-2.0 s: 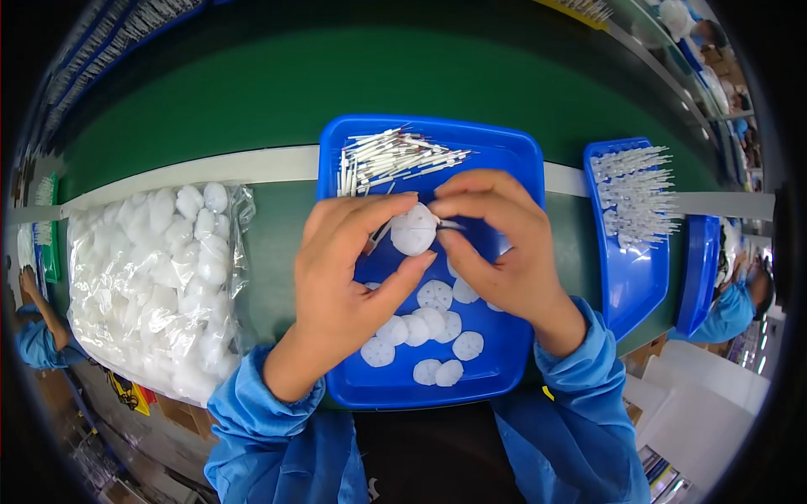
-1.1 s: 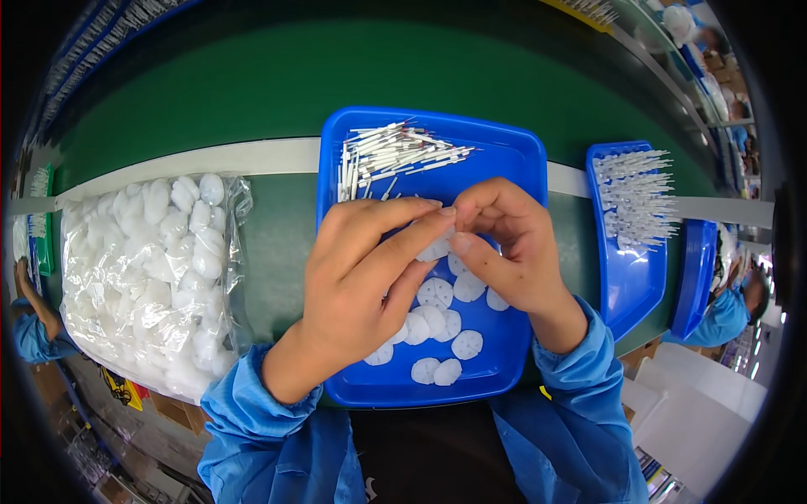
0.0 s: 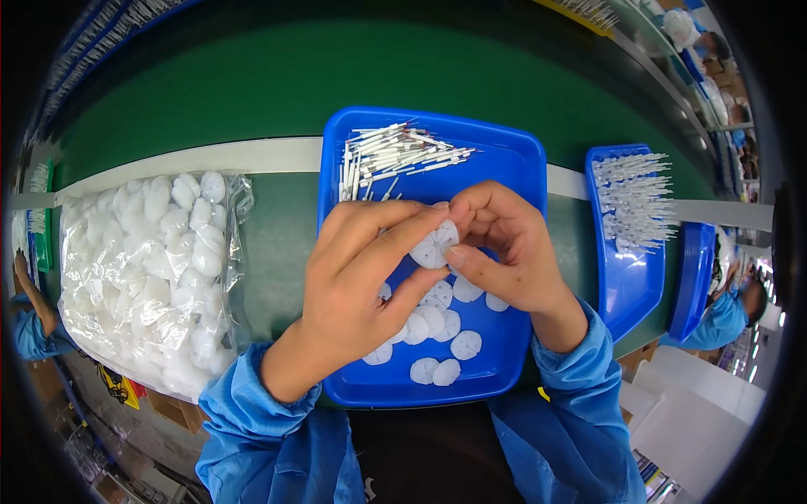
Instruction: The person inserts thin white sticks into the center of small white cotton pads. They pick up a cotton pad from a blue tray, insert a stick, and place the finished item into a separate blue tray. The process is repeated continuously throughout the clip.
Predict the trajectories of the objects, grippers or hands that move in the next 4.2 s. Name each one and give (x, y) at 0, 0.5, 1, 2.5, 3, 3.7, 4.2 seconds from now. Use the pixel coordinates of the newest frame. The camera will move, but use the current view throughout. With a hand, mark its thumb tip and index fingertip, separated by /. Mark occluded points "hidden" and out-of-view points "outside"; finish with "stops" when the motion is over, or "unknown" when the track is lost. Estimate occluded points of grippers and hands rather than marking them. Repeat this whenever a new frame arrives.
white round perforated pad: (434, 243) (438, 243) (443, 248) (395, 218) (408, 226) (411, 237) (421, 241)
left hand: (427, 267)/(446, 215) (424, 261)/(446, 218) (432, 273)/(447, 223) (383, 237)/(400, 193) (391, 239)/(412, 199) (415, 268)/(405, 212) (415, 263)/(427, 223)
right hand: (444, 259)/(450, 223) (454, 259)/(455, 224) (461, 263)/(464, 232) (443, 248)/(438, 231) (428, 241)/(444, 232) (434, 247)/(444, 211) (438, 257)/(442, 219)

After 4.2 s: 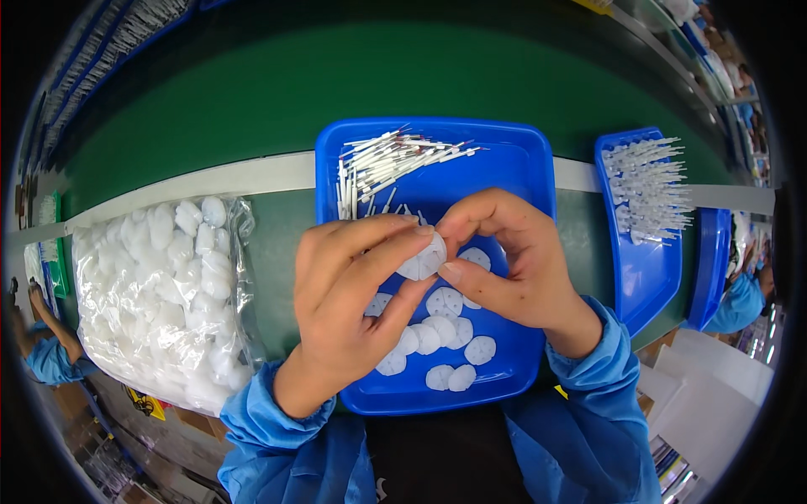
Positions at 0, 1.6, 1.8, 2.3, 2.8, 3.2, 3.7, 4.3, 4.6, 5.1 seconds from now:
white round perforated pad: (421, 255) (393, 232) (398, 235) (409, 238) (412, 245) (420, 258) (429, 263) (400, 258) (395, 236) (396, 232)
thin white stick: hidden (411, 294) (411, 281) hidden hidden hidden hidden (380, 318) (398, 296) (400, 295)
thin white stick: hidden (417, 280) (420, 277) hidden hidden hidden hidden (405, 312) (403, 293) (408, 288)
thin white stick: hidden (435, 267) (436, 268) hidden hidden hidden hidden (413, 308) (423, 284) (417, 284)
thin white stick: hidden (456, 246) (453, 247) (433, 232) (462, 252) (450, 264) (435, 280) (414, 301) (432, 273) (436, 270)
thin white stick: hidden hidden hidden hidden hidden hidden hidden hidden (502, 197) (453, 246)
left hand: (419, 275)/(425, 238) (384, 254)/(396, 208) (390, 254)/(405, 212) (401, 262)/(410, 219) (417, 275)/(400, 220) (411, 279)/(414, 228) (425, 286)/(429, 231) (387, 262)/(411, 223) (371, 278)/(404, 202) (385, 259)/(390, 215)
right hand: (440, 269)/(441, 231) (450, 253)/(445, 234) (447, 257)/(444, 238) (442, 244)/(452, 231) (440, 257)/(446, 228) (441, 268)/(432, 229) (444, 274)/(444, 240) (467, 164)/(463, 154) (495, 214)/(490, 199) (457, 257)/(452, 236)

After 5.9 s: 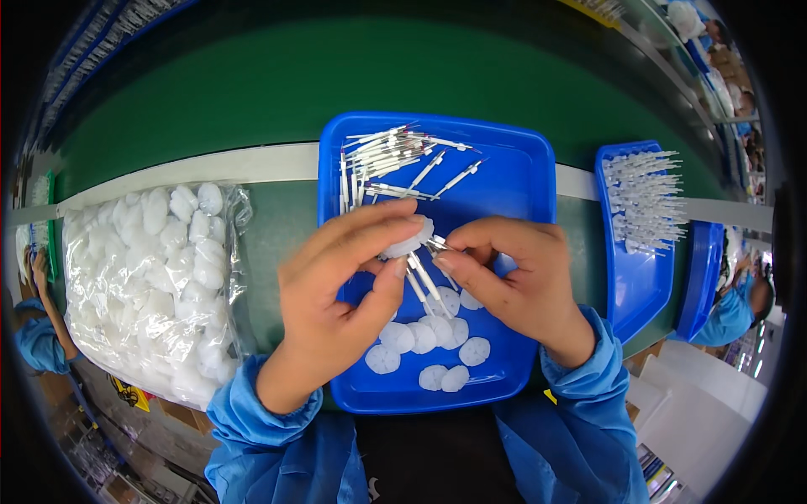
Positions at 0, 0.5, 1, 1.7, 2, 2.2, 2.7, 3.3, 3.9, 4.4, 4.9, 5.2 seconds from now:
white round perforated pad: (407, 237) (412, 243) (417, 261) (426, 268) (434, 273) (439, 272) (432, 258) (432, 266) (634, 264) (626, 254) hidden hidden
white round perforated pad: (475, 261) (475, 261) (475, 261) (475, 261) (475, 261) (475, 261) (475, 261) (475, 261) (475, 261) (475, 261) (412, 198) (416, 192)
thin white stick: (448, 249) (436, 237) hidden hidden hidden hidden hidden hidden hidden hidden hidden hidden
left hand: (396, 260)/(411, 220) (402, 272)/(409, 231) (418, 283)/(420, 234) (428, 283)/(427, 242) (433, 288)/(435, 241) (434, 294)/(441, 237) (396, 271)/(424, 229) (409, 271)/(415, 262) (387, 306)/(401, 293) (465, 297)/(493, 266) (434, 223)/(439, 193) (410, 210)/(416, 158)
right hand: (440, 263)/(451, 248) (442, 258)/(450, 238) (456, 261)/(448, 220) (445, 281)/(443, 237) (448, 273)/(448, 238) (455, 266)/(454, 245) (453, 266)/(455, 246) (456, 272)/(454, 258) (618, 274)/(626, 267) (593, 297)/(611, 286) (464, 197)/(453, 177) (470, 204)/(476, 180)

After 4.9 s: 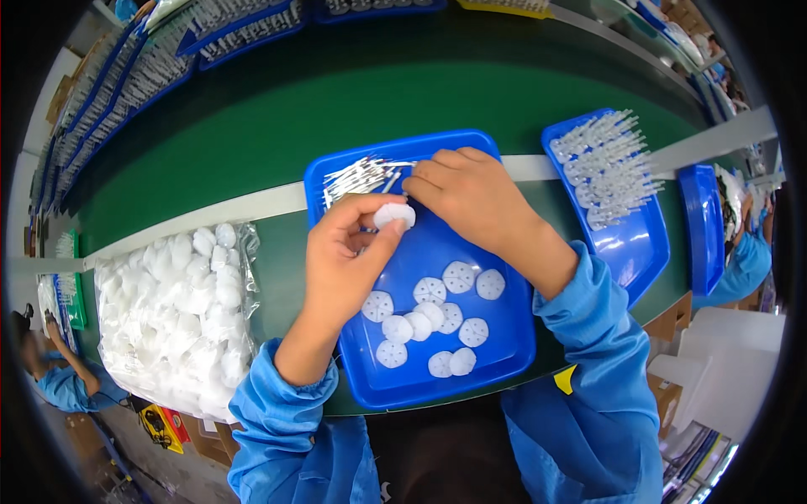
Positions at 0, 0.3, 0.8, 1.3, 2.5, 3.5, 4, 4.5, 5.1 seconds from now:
white round perforated pad: (395, 217) (397, 211) (382, 220) (373, 216) (383, 218) (397, 221) (416, 231) (381, 222) (384, 229)
thin white stick: hidden (448, 182) (428, 219) (414, 221) (422, 216) hidden hidden (403, 238) (408, 245)
left hand: (404, 225)/(402, 200) (382, 218)/(378, 177) (370, 222)/(363, 186) (369, 218)/(369, 185) (377, 222)/(379, 184) (399, 238)/(384, 190) (401, 245)/(404, 197) (371, 224)/(373, 187) (380, 227)/(379, 191)
right hand: (430, 203)/(417, 189) (424, 202)/(421, 180) (415, 224)/(409, 205) (410, 231)/(405, 211) (412, 221)/(414, 204) (419, 221)/(409, 192) (420, 220)/(416, 200) (425, 181)/(422, 164) (447, 201)/(439, 182)

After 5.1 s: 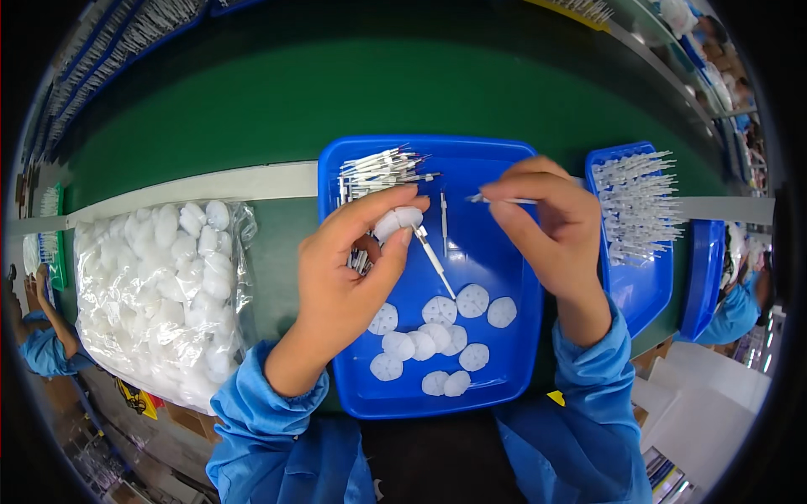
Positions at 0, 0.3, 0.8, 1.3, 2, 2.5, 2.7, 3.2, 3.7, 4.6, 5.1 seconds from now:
white round perforated pad: (398, 223) (405, 227) (410, 223) (421, 240) (431, 246) (437, 248) (442, 254) (390, 211) (400, 214) (409, 230) (417, 226)
thin white stick: (434, 260) (442, 268) (443, 256) hidden hidden hidden hidden (414, 258) (423, 265) (440, 276) (451, 266)
thin white stick: (503, 200) (454, 245) (452, 239) (442, 232) hidden hidden hidden (426, 250) (441, 251) hidden hidden
thin white stick: (444, 223) (444, 223) (444, 223) (444, 223) (444, 223) (444, 223) (444, 223) (463, 220) (460, 239) (440, 229) (443, 224)
left hand: (403, 232)/(410, 192) (410, 238)/(412, 199) (404, 240)/(419, 201) (414, 260)/(424, 218) (424, 268)/(436, 221) (425, 267)/(444, 227) (436, 267)/(461, 227) (396, 229)/(400, 186) (397, 229)/(404, 192) (410, 245)/(412, 209) (431, 253)/(413, 203)
right hand: (485, 217)/(483, 195) (456, 250)/(448, 230) (451, 254)/(447, 233) (443, 245)/(452, 232) (444, 254)/(448, 216) (448, 261)/(448, 221) (455, 243)/(455, 223) (471, 224)/(464, 199) (448, 238)/(444, 217) (444, 237)/(448, 226) (445, 239)/(450, 223)

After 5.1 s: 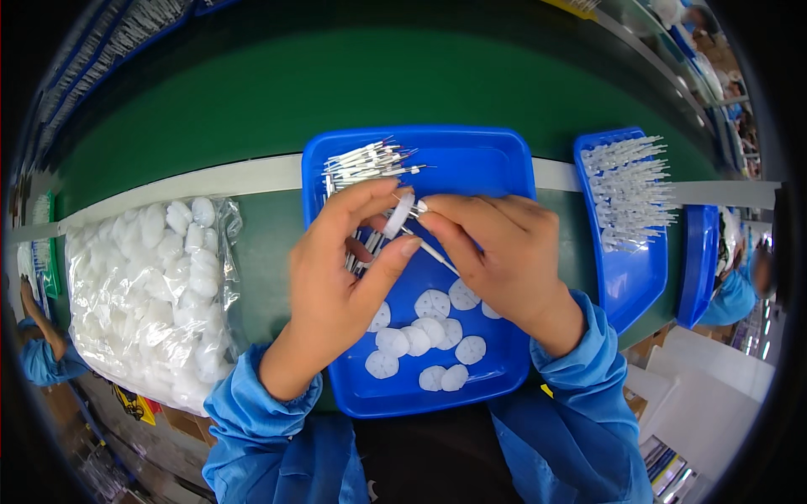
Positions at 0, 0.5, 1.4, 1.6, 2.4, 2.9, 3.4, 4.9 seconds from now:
white round perforated pad: (400, 214) (411, 231) (349, 212) (355, 200) (378, 203) (403, 210) (398, 223) (353, 212)
thin white stick: (436, 255) (407, 266) (347, 287) (367, 265) (390, 269) (413, 259) (434, 266) (367, 276)
thin white stick: hidden hidden (367, 273) (385, 256) (399, 257) hidden hidden hidden
thin white stick: (425, 209) (408, 227) (373, 265) (396, 241) (416, 247) hidden hidden hidden
thin white stick: hidden hidden hidden (429, 200) (435, 223) (433, 216) (420, 214) hidden
left hand: (415, 241)/(396, 191) (414, 257)/(414, 209) (338, 216)/(344, 169) (346, 212)/(345, 160) (373, 222)/(377, 180) (388, 232)/(403, 191) (395, 249)/(394, 203) (359, 229)/(369, 188)
right hand: (430, 227)/(435, 210) (434, 234)/(432, 208) (414, 211)/(406, 199) (452, 209)/(448, 198) (439, 236)/(429, 215) (433, 230)/(440, 214) (428, 234)/(434, 218) (437, 212)/(429, 198)

